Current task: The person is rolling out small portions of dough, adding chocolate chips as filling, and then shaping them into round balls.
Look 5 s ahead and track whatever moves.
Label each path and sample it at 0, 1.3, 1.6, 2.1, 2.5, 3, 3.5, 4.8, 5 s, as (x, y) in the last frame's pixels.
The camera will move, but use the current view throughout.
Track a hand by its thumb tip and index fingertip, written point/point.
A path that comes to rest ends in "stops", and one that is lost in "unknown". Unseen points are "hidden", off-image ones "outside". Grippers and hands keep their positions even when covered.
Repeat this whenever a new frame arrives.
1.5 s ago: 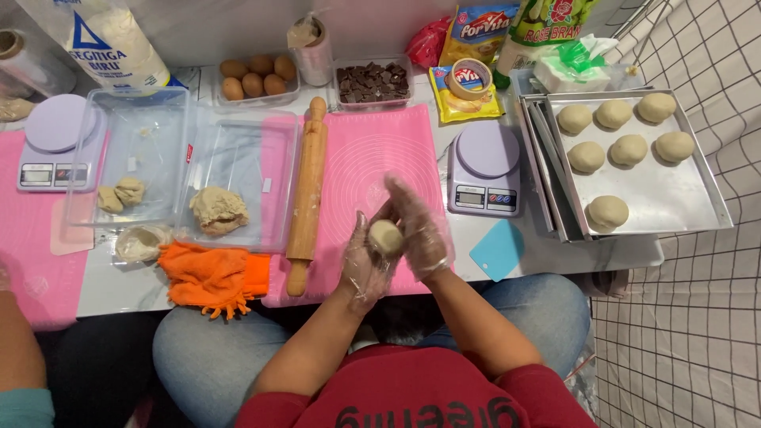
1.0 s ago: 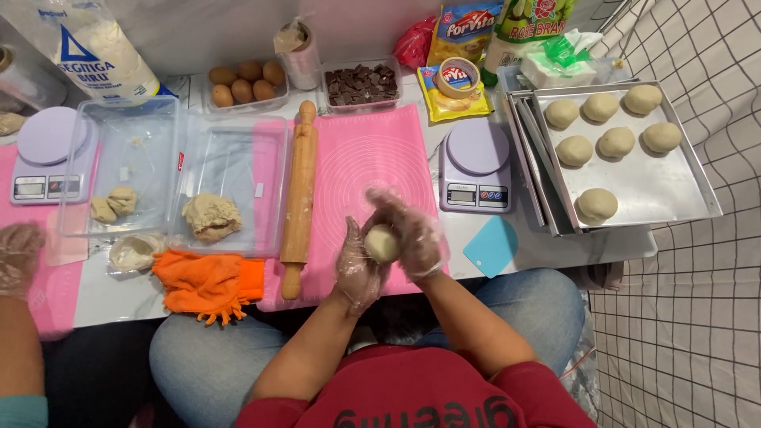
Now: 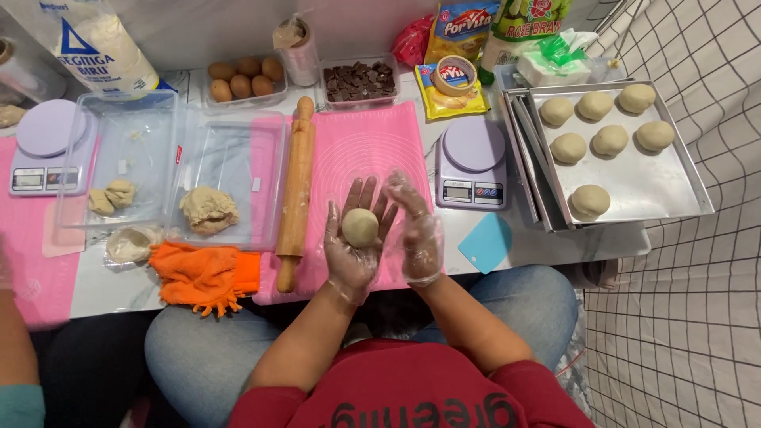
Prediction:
smooth round dough ball: (359, 227) hidden hidden hidden (375, 244) (369, 235) hidden (365, 231) (364, 235)
left hand: (330, 203)/(358, 181) (359, 211)/(378, 187) (322, 204)/(359, 186) (343, 208)/(368, 194) (330, 198)/(365, 177) (335, 198)/(368, 185) (326, 201)/(357, 178) (339, 203)/(371, 186) (342, 209)/(380, 191)
right hand: (409, 235)/(386, 182) (345, 237)/(331, 225) (359, 245)/(356, 222) (366, 237)/(341, 200) (365, 244)/(368, 217) (372, 230)/(362, 193) (360, 258)/(351, 235) (399, 222)/(382, 175) (347, 247)/(336, 216)

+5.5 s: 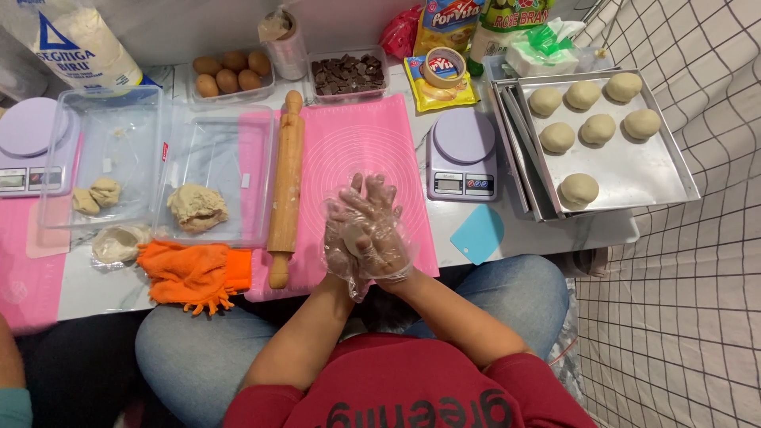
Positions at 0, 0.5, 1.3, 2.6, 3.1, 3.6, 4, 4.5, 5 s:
smooth round dough ball: (356, 239) (462, 210) (621, 166) (619, 180) stops
left hand: (324, 192)/(360, 178) (333, 196)/(372, 172) (267, 219)/(293, 189) (272, 214)/(297, 187) (267, 218)/(294, 191) (396, 271)/(377, 219) (391, 287)/(397, 268) (372, 299)/(378, 285) (173, 233)/(162, 211)
right hand: (365, 235)/(355, 198) (353, 245)/(337, 207) (638, 138)/(638, 137) (665, 160)/(671, 159) (627, 184)/(635, 166) (541, 242)/(588, 183) (390, 194)/(411, 168) (465, 218)/(469, 171) (255, 206)/(251, 184)

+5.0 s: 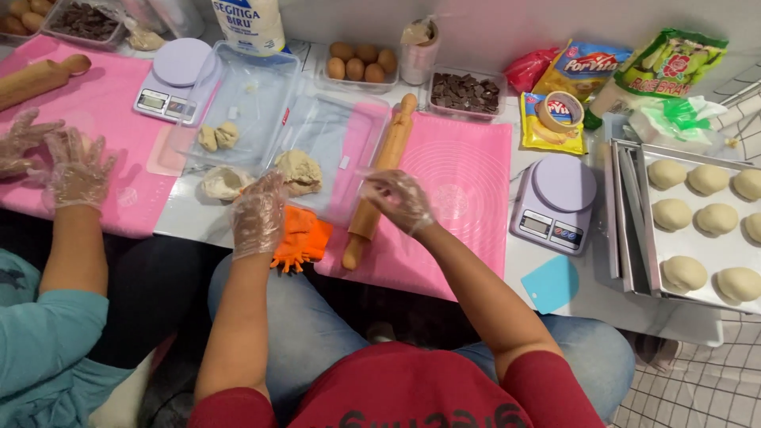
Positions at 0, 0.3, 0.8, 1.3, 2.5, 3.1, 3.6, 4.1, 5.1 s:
rough dough portion: hidden hidden hidden hidden (476, 232) (445, 256) (418, 276) (416, 275) (412, 274)
large dough lump: (297, 172) (291, 171) (283, 162) (295, 165) (314, 178) stops
left hand: (284, 197)/(282, 175) (282, 185)/(282, 173) (282, 170)/(283, 180) (284, 177)/(285, 183) (322, 193)/(327, 159) (414, 249)/(435, 242) (394, 244)/(433, 241) (389, 239)/(433, 222) (389, 235)/(430, 222)
right hand: (364, 196)/(367, 175) (289, 193)/(294, 172) (285, 173)/(287, 173) (315, 187)/(310, 183) (490, 218)/(487, 211) (426, 279)/(416, 255) (405, 309)/(409, 274) (455, 306)/(448, 271) (563, 246)/(575, 258)

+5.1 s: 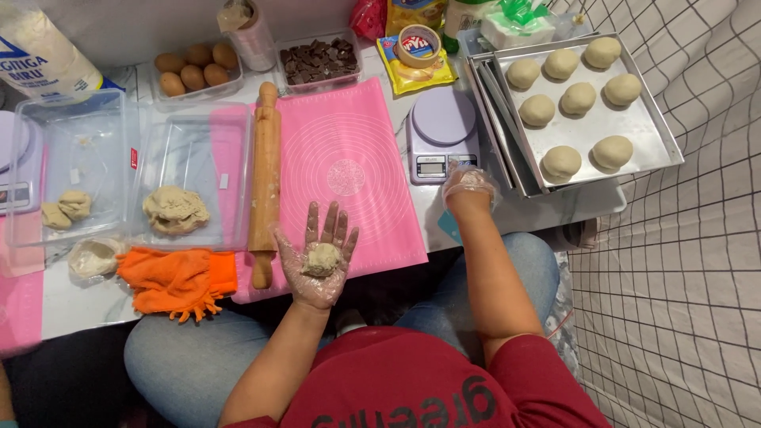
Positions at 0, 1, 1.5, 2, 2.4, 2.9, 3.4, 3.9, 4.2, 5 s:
rough dough portion: (321, 259) (355, 247) (437, 123) (447, 122) stops
large dough lump: (176, 210) (176, 210) (176, 210) (176, 210) (176, 210) (176, 210) (160, 215) (166, 204) (169, 205) (174, 207)
left hand: (272, 234)/(311, 205) (209, 244)/(236, 200) (187, 258)/(208, 217) (287, 237)/(281, 215) (391, 266)/(383, 253) (298, 256)/(308, 249) (172, 230)/(172, 210) (184, 228)/(183, 202) (184, 221)/(191, 210) (350, 251)/(339, 225)
right hand: (452, 174)/(469, 180) (378, 222)/(355, 225) (434, 116)/(441, 101) (453, 203)/(491, 173) (380, 207)/(416, 168) (381, 200)/(393, 169) (197, 229)/(197, 209) (191, 223)/(197, 221) (191, 217)/(189, 216) (348, 247)/(348, 237)

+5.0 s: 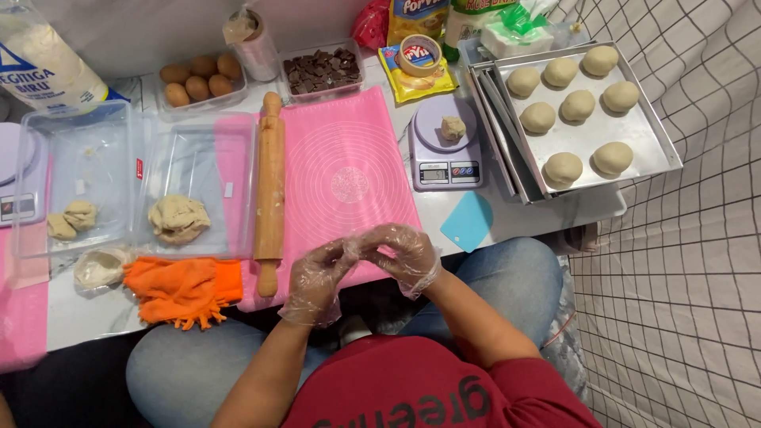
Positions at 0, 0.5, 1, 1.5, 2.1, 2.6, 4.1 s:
small dough scrap: (352, 248) (372, 259) (451, 152) (455, 162) (460, 174) hidden hidden
left hand: (357, 262)/(346, 237) (359, 258)/(363, 258) (268, 242)/(271, 253) (116, 266)/(101, 263) (186, 217)/(175, 228) (193, 270)/(154, 254) (391, 299)/(395, 294)
right hand: (357, 258)/(357, 249) (372, 264)/(377, 253) (438, 156)/(442, 153) (431, 141)/(441, 127) (502, 121)/(536, 100) (455, 170)/(458, 167) (378, 238)/(402, 192)

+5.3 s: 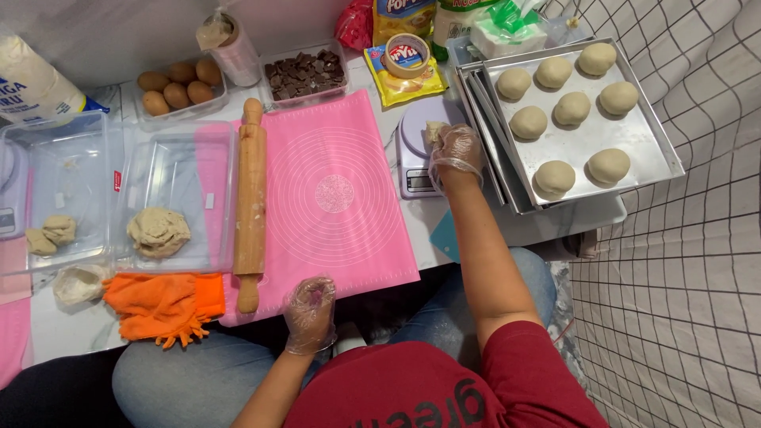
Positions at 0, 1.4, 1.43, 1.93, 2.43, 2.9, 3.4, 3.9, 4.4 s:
rough dough portion: (435, 134) (435, 134) (435, 134) (435, 134) (432, 139) (379, 178) (334, 212) (342, 248) (356, 314)
left hand: (333, 287)/(329, 281) (205, 268)/(193, 262) (190, 262)/(179, 257) (154, 223)/(138, 255) (294, 297)/(275, 279) (336, 308)/(328, 269) (325, 299)/(325, 264) (276, 256)/(295, 230) (392, 316)/(377, 286)
right hand: (444, 144)/(443, 137) (327, 256)/(330, 221) (336, 248)/(339, 216) (465, 195)/(483, 176) (417, 147)/(435, 126) (437, 114)/(433, 107) (322, 224)/(324, 224) (306, 292)/(286, 248) (358, 232)/(421, 201)

